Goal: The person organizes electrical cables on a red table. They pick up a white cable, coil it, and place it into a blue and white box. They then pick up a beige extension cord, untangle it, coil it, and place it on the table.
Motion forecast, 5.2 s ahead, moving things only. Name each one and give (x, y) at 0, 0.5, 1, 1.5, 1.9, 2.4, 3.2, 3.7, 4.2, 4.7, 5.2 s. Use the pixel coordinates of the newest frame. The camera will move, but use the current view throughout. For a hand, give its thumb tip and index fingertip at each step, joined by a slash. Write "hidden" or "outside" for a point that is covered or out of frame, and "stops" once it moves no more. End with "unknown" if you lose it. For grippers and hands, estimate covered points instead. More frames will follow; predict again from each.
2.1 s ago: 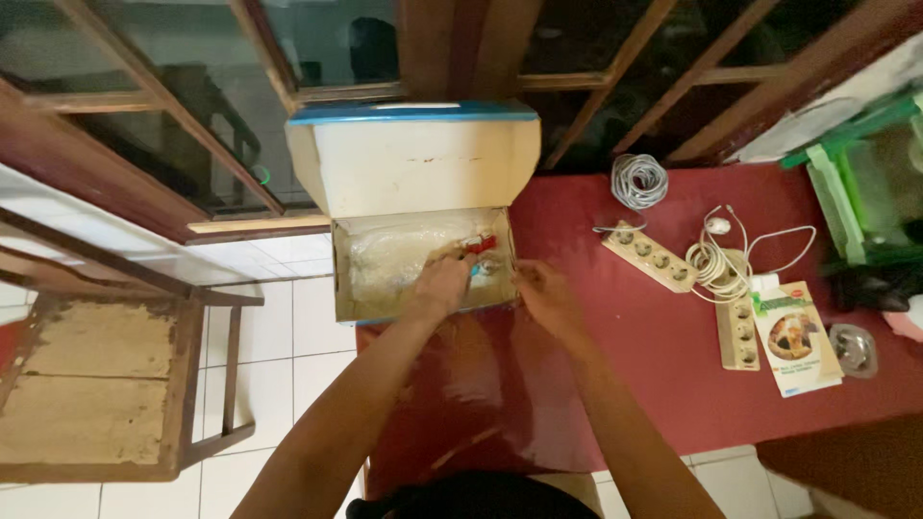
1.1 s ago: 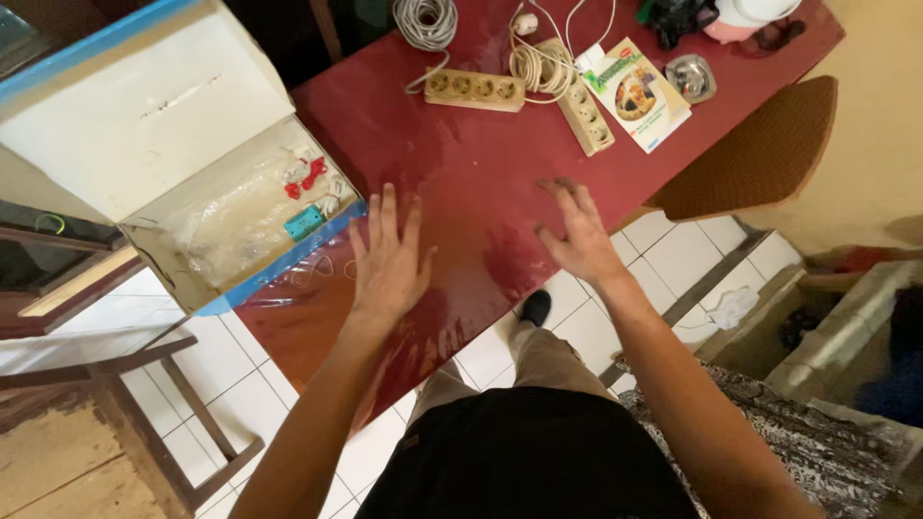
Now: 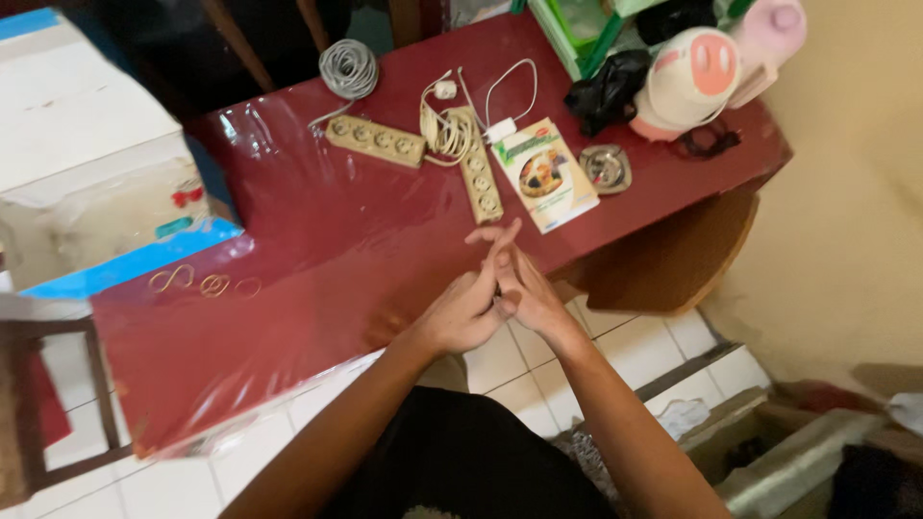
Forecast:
white USB cable: (516, 68) (516, 68) (516, 68) (516, 68) (546, 120) (545, 115) (425, 241) (369, 259) (422, 327) (391, 392) (389, 393)
white charger plug: (500, 131) (500, 131) (500, 131) (546, 154) (568, 131) (535, 160) (546, 160) (528, 185) (524, 304) (423, 302) (375, 281)
left hand: (520, 293)/(507, 219) (487, 203)/(488, 224) (479, 183)/(485, 201) (526, 186)/(520, 182) (542, 181)/(538, 179) (542, 182)/(540, 178) (445, 240)/(444, 221) (465, 346)/(422, 340) (471, 490)/(490, 479) outside outside
right hand: (497, 251)/(477, 242) (568, 161)/(550, 198) (565, 116)/(558, 131) (559, 135)/(553, 115) (572, 103)/(572, 103) (538, 145)/(542, 138) (574, 160)/(537, 135) (546, 212)/(542, 208) (541, 384)/(542, 366) (425, 371)/(424, 357) (372, 313)/(370, 306)

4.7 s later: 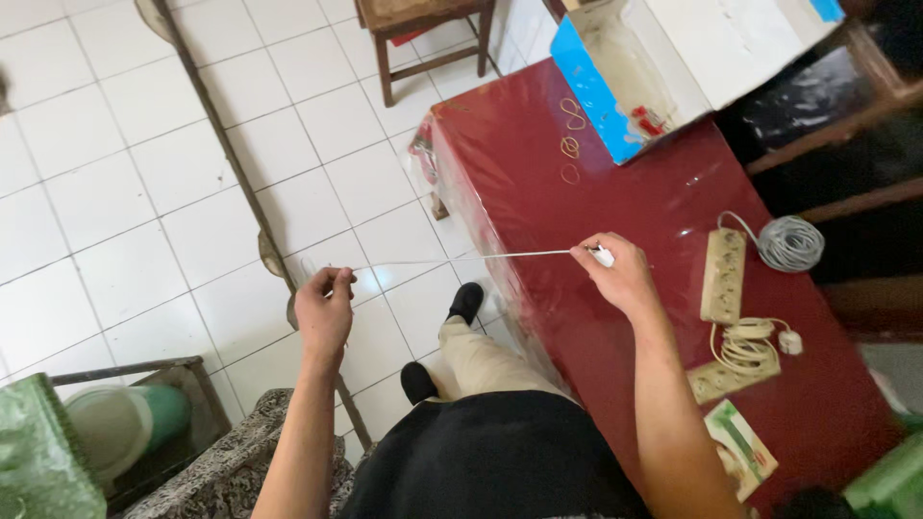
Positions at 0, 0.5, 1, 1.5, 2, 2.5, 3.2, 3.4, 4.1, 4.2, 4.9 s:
white USB cable: (454, 258) (472, 236) (498, 211) (475, 155) (469, 191) (405, 193) (432, 274) (421, 286) (361, 256) (353, 240) (330, 149)
white charger plug: (603, 255) (594, 214) (593, 214) (589, 236) stops
left hand: (345, 270)/(350, 282) (411, 216)/(414, 227) (480, 159)/(482, 169) (426, 130)/(429, 143) (448, 180)/(453, 176) (362, 175)/(368, 188) (413, 260)/(415, 261) (398, 261)/(399, 266) (314, 243)/(320, 244) (311, 226)/(320, 229) (282, 117)/(289, 127)
right hand: (576, 252)/(582, 252) (577, 215)/(579, 214) (580, 222)/(596, 198) (546, 204)/(542, 226) (500, 157)/(494, 180) (445, 196)/(449, 224) (437, 269)/(433, 292) (423, 280)/(419, 306) (350, 243)/(360, 271) (342, 220)/(354, 246) (324, 124)/(339, 154)

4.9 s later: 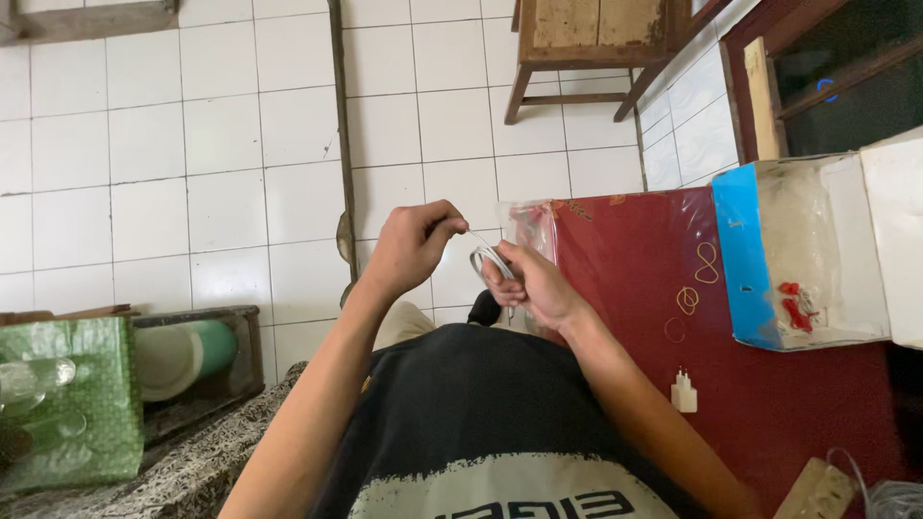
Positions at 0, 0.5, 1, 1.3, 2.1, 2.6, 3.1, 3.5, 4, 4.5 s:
white USB cable: (489, 259) (538, 233) (508, 235) (513, 233) (482, 206) (517, 200) (508, 203) (499, 214) (501, 212) (492, 231)
left hand: (456, 222)/(458, 229) (516, 257)/(517, 260) (505, 235)/(499, 227) (505, 210)/(509, 199) (480, 178)/(476, 177) (512, 235)/(510, 150) (505, 223)/(496, 146) (488, 225)/(498, 156) (483, 233)/(478, 189) (469, 242)/(476, 216)
right hand: (498, 244)/(501, 283) (566, 189)/(548, 195) (512, 214)/(506, 251) (514, 206)/(518, 239) (499, 197)/(495, 173) (503, 189)/(515, 186) (508, 194)/(509, 178) (488, 231)/(487, 190) (503, 211)/(502, 191) (479, 230)/(486, 203)

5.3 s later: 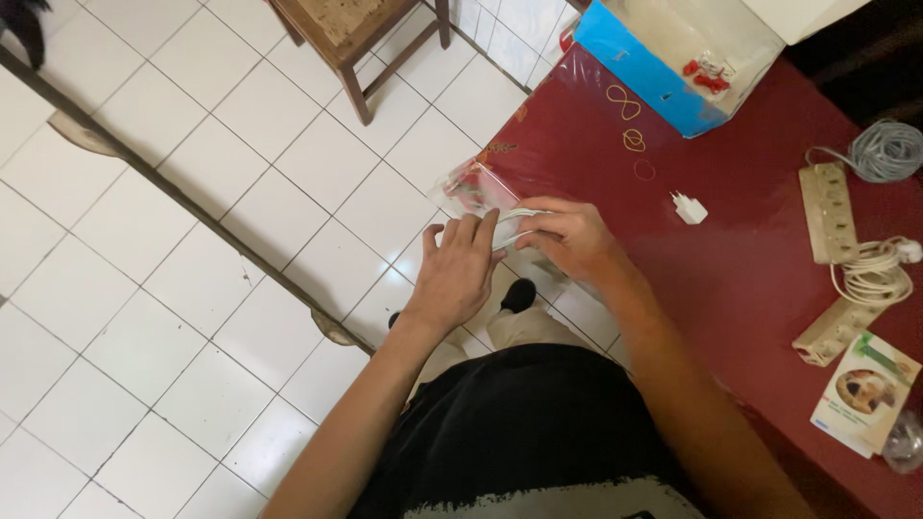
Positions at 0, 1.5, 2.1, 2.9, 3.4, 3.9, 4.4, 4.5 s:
white USB cable: (512, 228) (643, 191) (654, 197) (676, 205) (664, 186) (687, 193) (662, 185) (640, 182)
reddish rubber band: (645, 170) (645, 170) (681, 177) hidden hidden hidden (657, 198) (647, 194)
left hand: (504, 254)/(493, 210) (628, 212)/(624, 196) (643, 221)/(636, 202) (649, 222)/(646, 204) (644, 209)/(643, 176) (668, 209)/(666, 178) (638, 215)/(637, 183) (626, 215)/(619, 188)
right hand: (525, 242)/(522, 233) (661, 184)/(668, 169) (696, 178)/(696, 181) (674, 207)/(673, 196) (667, 182)/(677, 160) (668, 190)/(674, 177) (672, 194)/(676, 196) (667, 203)/(666, 209)

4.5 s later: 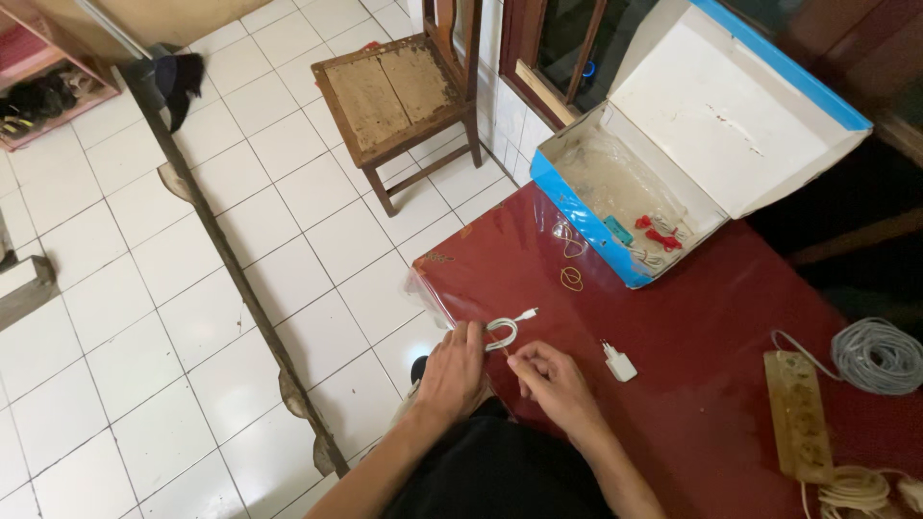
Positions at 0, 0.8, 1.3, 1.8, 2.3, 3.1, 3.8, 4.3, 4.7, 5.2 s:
white USB cable: (499, 333) (461, 344) (415, 383) (334, 322) (302, 296) (289, 258) (302, 175) (297, 148) (295, 155) (281, 156)
reddish rubber band: (500, 346) hidden hidden (389, 337) (318, 272) hidden hidden hidden (307, 141) (306, 139)
left hand: (478, 360)/(477, 333) (453, 357)/(459, 370) (404, 368)/(413, 372) (326, 315)/(339, 326) (279, 300)/(289, 282) (268, 276)/(271, 248) (285, 177)/(285, 166) (298, 149)/(299, 139) (291, 157)/(298, 144) (278, 158)/(289, 145)
right hand: (509, 359)/(513, 366) (470, 363)/(465, 387) (437, 374)/(435, 402) (442, 341)/(436, 334) (324, 286)/(331, 284) (279, 273)/(300, 252) (296, 181)/(324, 150) (299, 120)/(310, 135) (316, 120)/(323, 133) (319, 129)/(330, 133)

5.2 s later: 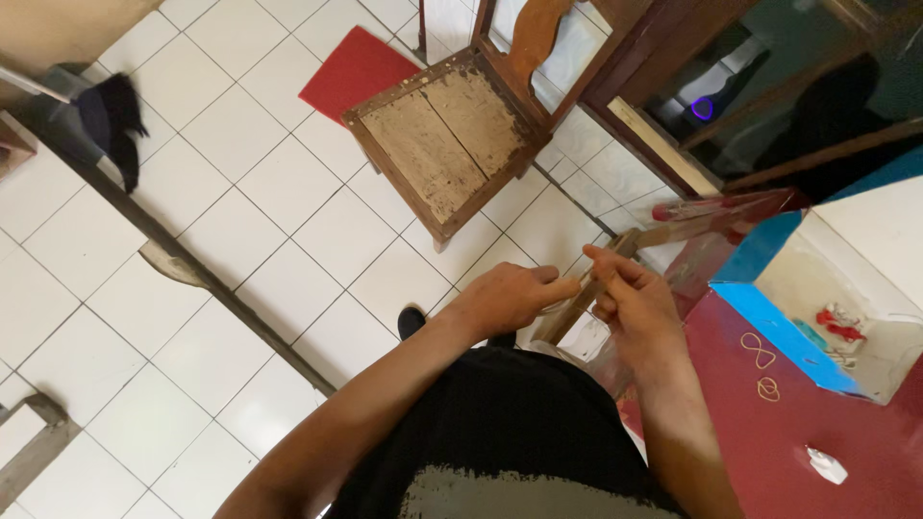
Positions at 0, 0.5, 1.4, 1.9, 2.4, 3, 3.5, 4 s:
white USB cable: (551, 300) (543, 285) (530, 260) (531, 264) (566, 286) (564, 280) (567, 265) (556, 251)
left hand: (539, 298)/(571, 290) (541, 308)/(567, 300) (520, 233)/(534, 229) (522, 237)/(534, 243) (542, 278)/(561, 272) (547, 285)/(561, 264) (544, 258)/(564, 247) (543, 227)/(552, 223)
right hand: (603, 260)/(589, 250) (603, 269)/(588, 259) (566, 314)/(564, 331) (572, 305)/(563, 324) (618, 276)/(582, 268) (564, 275)/(574, 269) (551, 254)/(574, 259) (547, 262)/(588, 238)

